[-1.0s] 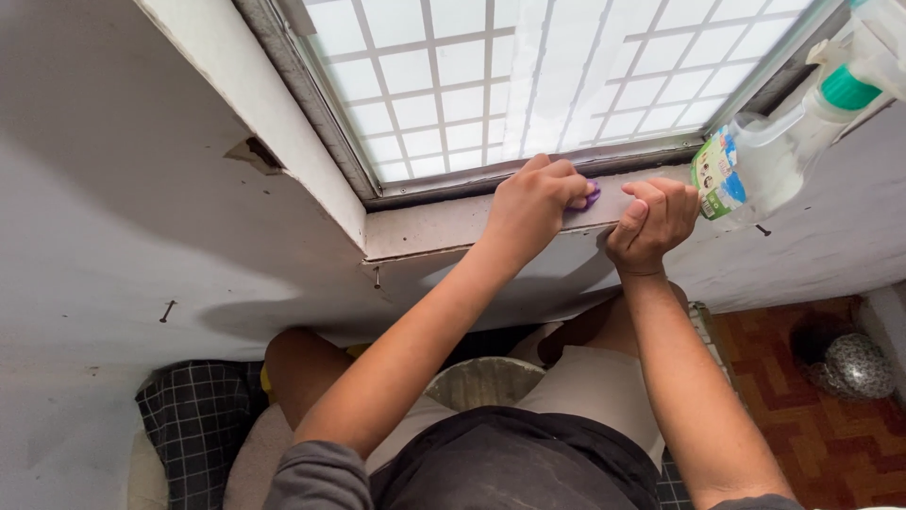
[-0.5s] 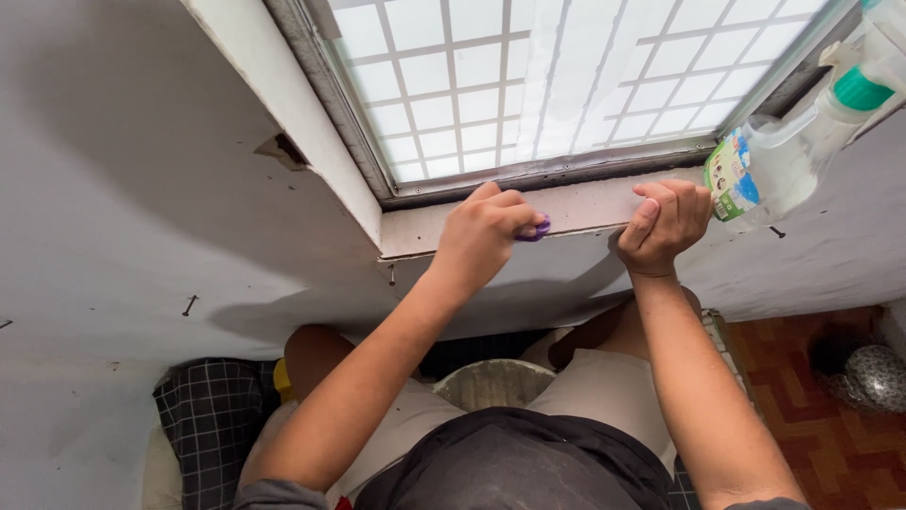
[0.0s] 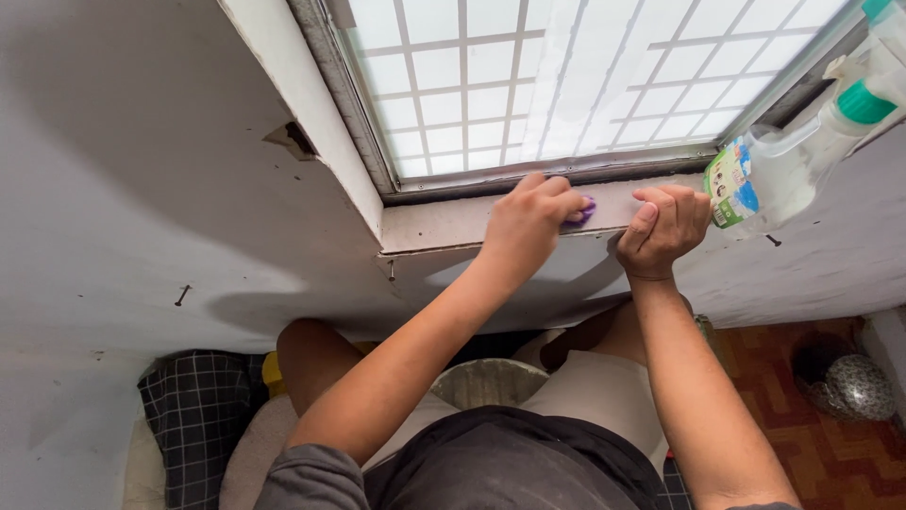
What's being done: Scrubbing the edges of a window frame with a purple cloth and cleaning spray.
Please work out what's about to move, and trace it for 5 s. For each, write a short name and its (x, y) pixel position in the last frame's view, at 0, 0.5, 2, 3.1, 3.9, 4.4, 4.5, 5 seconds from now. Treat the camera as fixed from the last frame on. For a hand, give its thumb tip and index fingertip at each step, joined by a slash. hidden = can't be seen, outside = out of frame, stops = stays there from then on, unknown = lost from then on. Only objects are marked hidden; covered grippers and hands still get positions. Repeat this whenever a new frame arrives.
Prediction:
purple cloth: (585, 211) (504, 207) (461, 207) (538, 206) (449, 207) hidden hidden hidden
left hand: (583, 210)/(575, 215) (507, 212)/(501, 209) (467, 219)/(459, 213) (539, 218)/(525, 217) (425, 226)/(440, 224) (435, 222)/(443, 225) (410, 224)/(428, 221) (460, 233)/(476, 237)
right hand: (649, 206)/(635, 200) (649, 205)/(635, 199) (643, 179)/(619, 188) (636, 176)/(609, 188) stops

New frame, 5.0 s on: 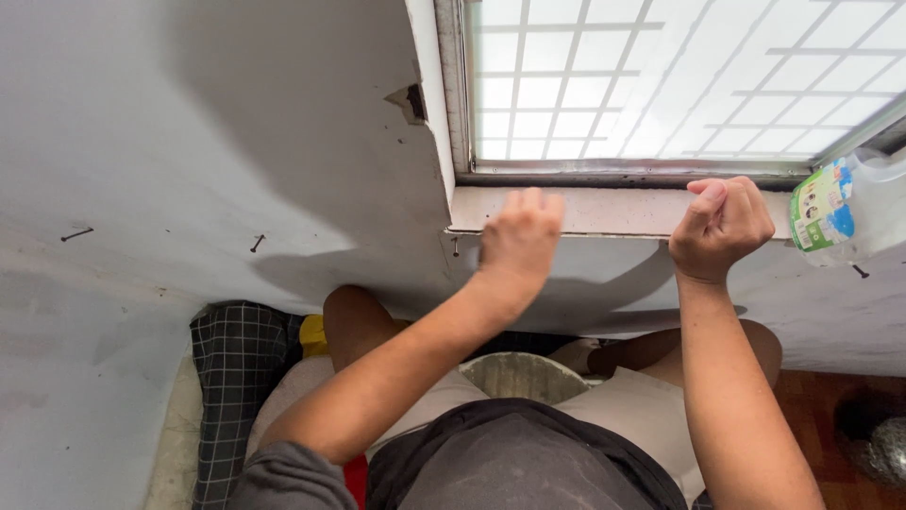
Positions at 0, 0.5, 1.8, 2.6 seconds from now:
purple cloth: hidden hidden (549, 196) (512, 192)
left hand: (526, 221)/(541, 227) (474, 198)/(493, 198) (544, 214)/(535, 202) (478, 201)/(494, 206)

